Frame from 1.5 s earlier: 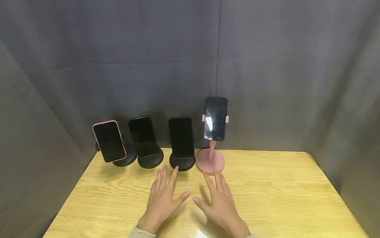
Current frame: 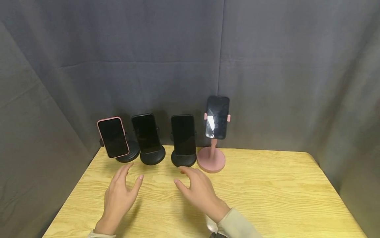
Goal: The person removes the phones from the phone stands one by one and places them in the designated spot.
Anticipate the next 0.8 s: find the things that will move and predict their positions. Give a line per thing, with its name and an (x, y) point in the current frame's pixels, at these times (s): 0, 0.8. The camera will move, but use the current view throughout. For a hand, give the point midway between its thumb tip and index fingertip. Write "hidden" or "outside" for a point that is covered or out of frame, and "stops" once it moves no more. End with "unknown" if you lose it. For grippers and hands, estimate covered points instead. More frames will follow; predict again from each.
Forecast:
left hand: (142, 166) (123, 162)
right hand: (179, 171) (164, 168)

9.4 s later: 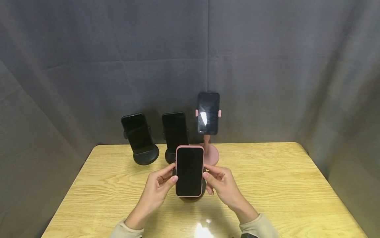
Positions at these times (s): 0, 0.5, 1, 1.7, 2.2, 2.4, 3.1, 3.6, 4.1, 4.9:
right hand: (202, 167) (202, 168) (201, 168) (204, 163) (198, 150) (195, 150) (190, 151) stops

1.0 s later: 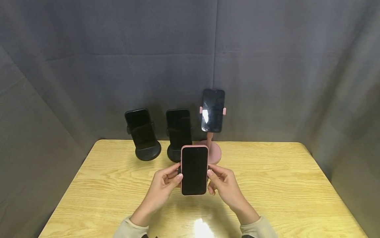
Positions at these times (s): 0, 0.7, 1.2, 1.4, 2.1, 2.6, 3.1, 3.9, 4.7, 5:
right hand: (204, 166) (207, 161) (202, 148) (199, 148) (193, 149) stops

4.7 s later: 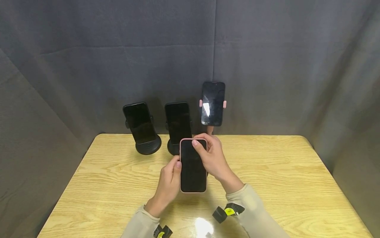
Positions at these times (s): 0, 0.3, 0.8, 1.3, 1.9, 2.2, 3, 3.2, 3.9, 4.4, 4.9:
phone in pink case: (194, 166) (194, 165) (193, 165) (194, 164) (195, 161) (194, 161) (194, 156) (194, 156) stops
right hand: (193, 141) (193, 141) (192, 140) (192, 140) (193, 137) (193, 136) (194, 132) (194, 131) (193, 129) stops

